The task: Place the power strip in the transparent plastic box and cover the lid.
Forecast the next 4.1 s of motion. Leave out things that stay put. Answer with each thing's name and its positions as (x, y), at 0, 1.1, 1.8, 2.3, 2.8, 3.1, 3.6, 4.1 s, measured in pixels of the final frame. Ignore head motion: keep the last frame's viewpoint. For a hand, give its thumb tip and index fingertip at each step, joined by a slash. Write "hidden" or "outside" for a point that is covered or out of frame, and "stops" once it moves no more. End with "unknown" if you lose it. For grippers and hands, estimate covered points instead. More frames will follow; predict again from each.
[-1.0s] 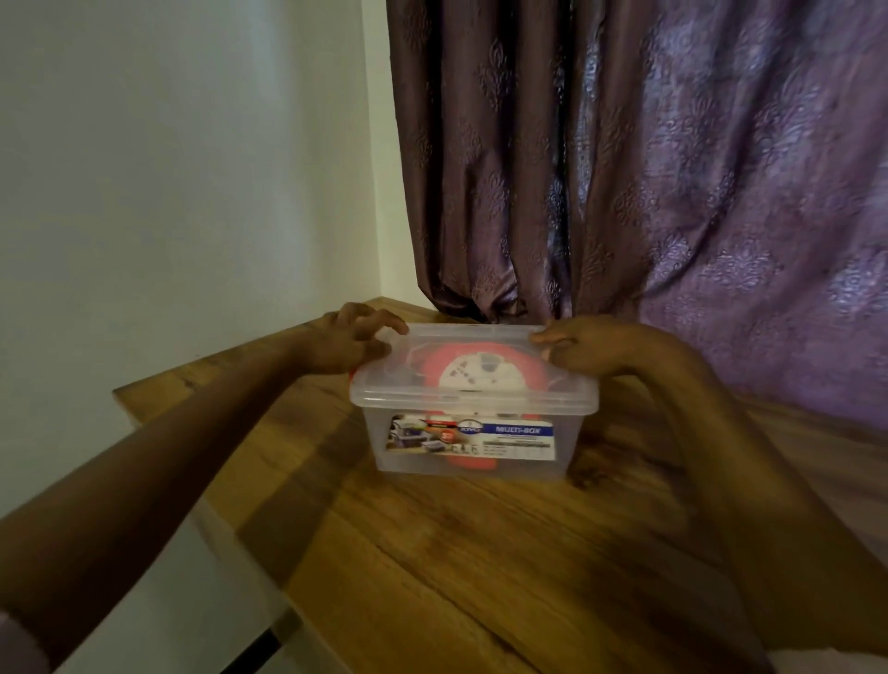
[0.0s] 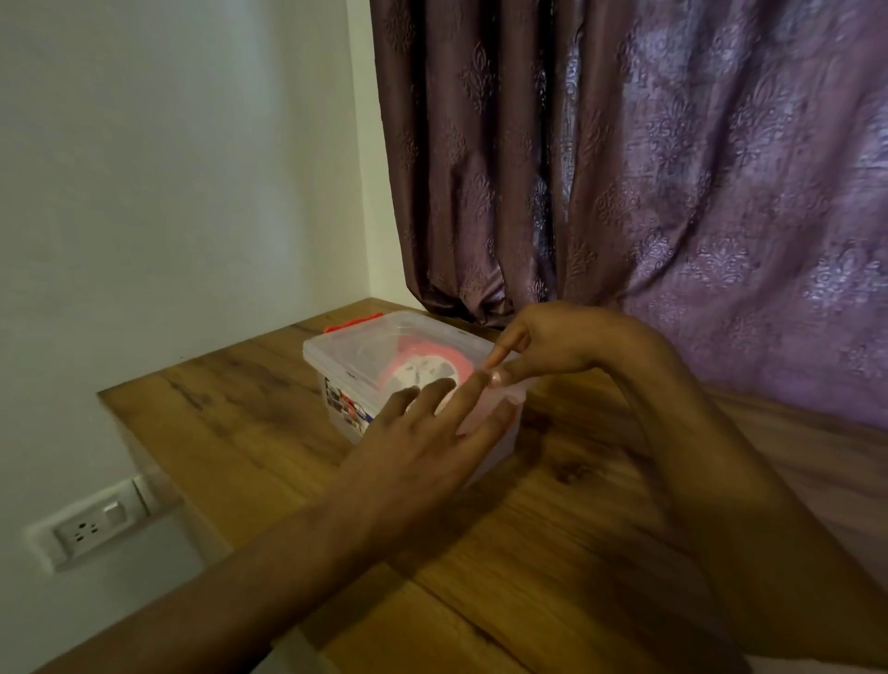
transparent lidded plastic box with red latches: (413, 389) (420, 388) (405, 380) (400, 381) (398, 379) (421, 375) (446, 315) (452, 308)
left hand: (470, 500)/(497, 396) (493, 434)/(491, 394) (482, 394)/(460, 366) (463, 374)/(459, 374) (471, 375)/(465, 370) (407, 399)/(414, 352) (443, 326)/(442, 300) (447, 320)/(444, 291)
right hand: (485, 379)/(475, 370) (517, 358)/(493, 360) (492, 392)/(460, 367) (484, 377)/(461, 363) (488, 376)/(466, 364) (519, 354)/(496, 346) (499, 377)/(503, 307) (495, 370)/(505, 305)

